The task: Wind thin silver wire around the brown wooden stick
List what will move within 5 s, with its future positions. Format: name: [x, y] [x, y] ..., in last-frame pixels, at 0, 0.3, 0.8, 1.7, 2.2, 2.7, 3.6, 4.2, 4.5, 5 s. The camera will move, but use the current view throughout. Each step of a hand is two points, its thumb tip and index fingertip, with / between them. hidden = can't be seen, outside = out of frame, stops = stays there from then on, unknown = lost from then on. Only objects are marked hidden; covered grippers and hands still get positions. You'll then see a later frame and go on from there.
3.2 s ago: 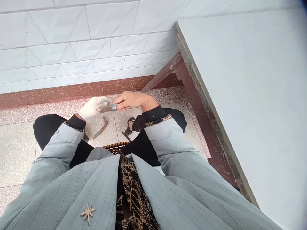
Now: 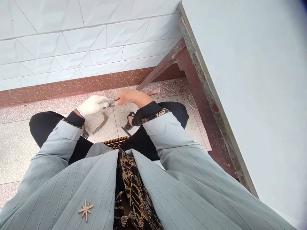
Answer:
brown wooden stick: [129, 100] [123, 106] [125, 88] [124, 88] [124, 105] [120, 82] [125, 79] [124, 77] [129, 70] [131, 66]
thin silver wire: [113, 103] [113, 111] [115, 86] [115, 86] [114, 110] [116, 78] [123, 76] [122, 73] [128, 66] [131, 61]
left hand: [107, 104]/[106, 108] [107, 104]/[107, 107] [108, 103]/[108, 107] [110, 106]/[109, 110] [107, 103]/[106, 107] [111, 105]/[111, 108] [109, 106]/[114, 103] [107, 96]/[107, 93] [104, 83]/[103, 95] [95, 78]/[99, 95]
right hand: [116, 105]/[119, 107] [114, 114]/[120, 113] [114, 89]/[119, 93] [112, 89]/[117, 93] [115, 113]/[119, 113] [111, 81]/[117, 87] [125, 74]/[119, 82] [122, 69]/[119, 78] [129, 59]/[121, 69] [131, 53]/[120, 64]

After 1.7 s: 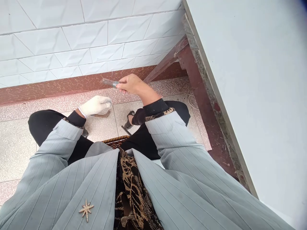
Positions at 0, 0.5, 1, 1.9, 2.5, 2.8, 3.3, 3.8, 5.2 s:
brown wooden stick: [125, 87] [125, 104] [121, 80] [126, 77] [125, 75] [130, 68] [133, 64] [148, 53] [147, 58]
thin silver wire: [115, 84] [114, 109] [116, 76] [124, 74] [123, 71] [129, 64] [132, 59] [151, 43] [151, 46]
left hand: [110, 105]/[109, 109] [107, 102]/[106, 105] [112, 104]/[111, 107] [110, 105]/[115, 101] [108, 94]/[108, 91] [104, 82]/[103, 94] [95, 76]/[99, 93] [91, 82]/[104, 94] unknown
right hand: [113, 87]/[117, 91] [116, 111]/[119, 112] [111, 80]/[117, 86] [126, 72]/[120, 80] [123, 67]/[120, 77] [130, 56]/[122, 67] [132, 51]/[121, 62] [153, 35]/[135, 49] [154, 36]/[143, 50]

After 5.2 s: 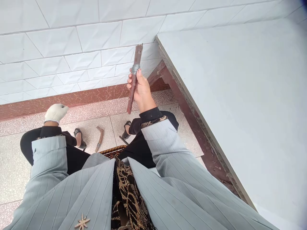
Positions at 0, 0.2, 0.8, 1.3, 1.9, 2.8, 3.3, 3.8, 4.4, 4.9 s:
brown wooden stick: [134, 78] [129, 81] [114, 91] [113, 92] [111, 98] [111, 99] [112, 97] [110, 97] [111, 101] [110, 102]
thin silver wire: [136, 69] [129, 73] [112, 83] [111, 85] [106, 90] [106, 91] [108, 89] [106, 90] [105, 93] [104, 95]
right hand: [137, 63]/[130, 72] [129, 67]/[124, 75] [112, 75]/[108, 85] [109, 77]/[104, 86] [103, 86]/[104, 93] [103, 86]/[104, 93] [104, 85]/[106, 92] [103, 87]/[104, 93] [103, 90]/[105, 96] [103, 94]/[104, 99]

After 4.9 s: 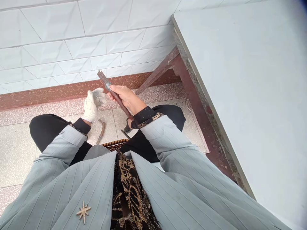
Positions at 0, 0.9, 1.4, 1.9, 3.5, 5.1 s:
brown wooden stick: [114, 94] [113, 93] [115, 95] [116, 97] [134, 68] [113, 96]
thin silver wire: [107, 86] [108, 84] [110, 84] [110, 88] [130, 59] [105, 93]
left hand: [88, 88]/[102, 92] [98, 92]/[106, 94] [102, 100]/[106, 94] [106, 101]/[106, 102] [50, 96]/[44, 99] [101, 94]/[102, 96]
right hand: [106, 84]/[107, 90] [106, 81]/[108, 89] [109, 77]/[109, 88] [107, 84]/[110, 91] [109, 69]/[113, 82] [104, 88]/[106, 98]

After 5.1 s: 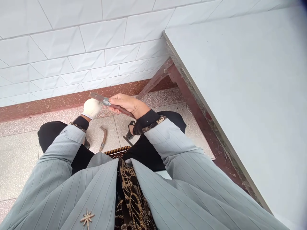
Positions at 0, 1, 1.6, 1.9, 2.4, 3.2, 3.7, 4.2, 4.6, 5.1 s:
brown wooden stick: [114, 105] [121, 94] [118, 96] [130, 101] [121, 90] [127, 98] [117, 97] [134, 107] [116, 96] [128, 78]
thin silver wire: [106, 102] [115, 90] [112, 94] [115, 101] [116, 86] [116, 95] [112, 95] [117, 113] [114, 94] [128, 76]
left hand: [102, 103]/[103, 104] [111, 116]/[111, 119] [106, 110]/[107, 112] [111, 114]/[109, 118] [112, 115]/[110, 119] [111, 116]/[110, 119] [105, 108]/[104, 110] [109, 113]/[107, 116] [104, 98]/[108, 106] [108, 107]/[107, 106]
right hand: [104, 98]/[107, 107] [113, 93]/[118, 98] [109, 96]/[116, 102] [116, 103]/[121, 105] [111, 89]/[116, 95] [115, 98]/[120, 101] [110, 97]/[115, 104] [120, 113]/[125, 114] [115, 93]/[111, 100] [125, 71]/[116, 83]

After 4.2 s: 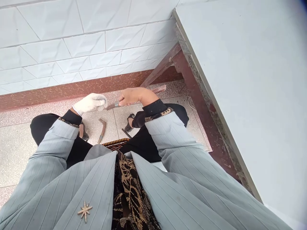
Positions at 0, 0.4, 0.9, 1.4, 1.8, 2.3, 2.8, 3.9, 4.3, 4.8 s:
brown wooden stick: [134, 98] [115, 85] [130, 64] [128, 72] [118, 80] [123, 78] [121, 82] [123, 82] [133, 74] [137, 72]
thin silver wire: [117, 104] [114, 82] [130, 62] [128, 61] [115, 71] [122, 65] [120, 69] [122, 69] [133, 61] [138, 58]
left hand: [108, 104]/[106, 107] [102, 87]/[107, 97] [107, 97]/[106, 96] [100, 87]/[97, 90] [100, 86]/[101, 87] [107, 100]/[111, 91] [108, 94]/[113, 91] [86, 77]/[89, 82] [62, 79]/[65, 88] [68, 107]/[76, 99]
right hand: [120, 105]/[124, 106] [115, 81]/[110, 90] [127, 54]/[116, 71] [127, 56]/[118, 67] [116, 65]/[112, 74] [122, 59]/[120, 73] [118, 63]/[119, 76] [120, 61]/[120, 75] [134, 52]/[130, 67] [138, 50]/[135, 66]

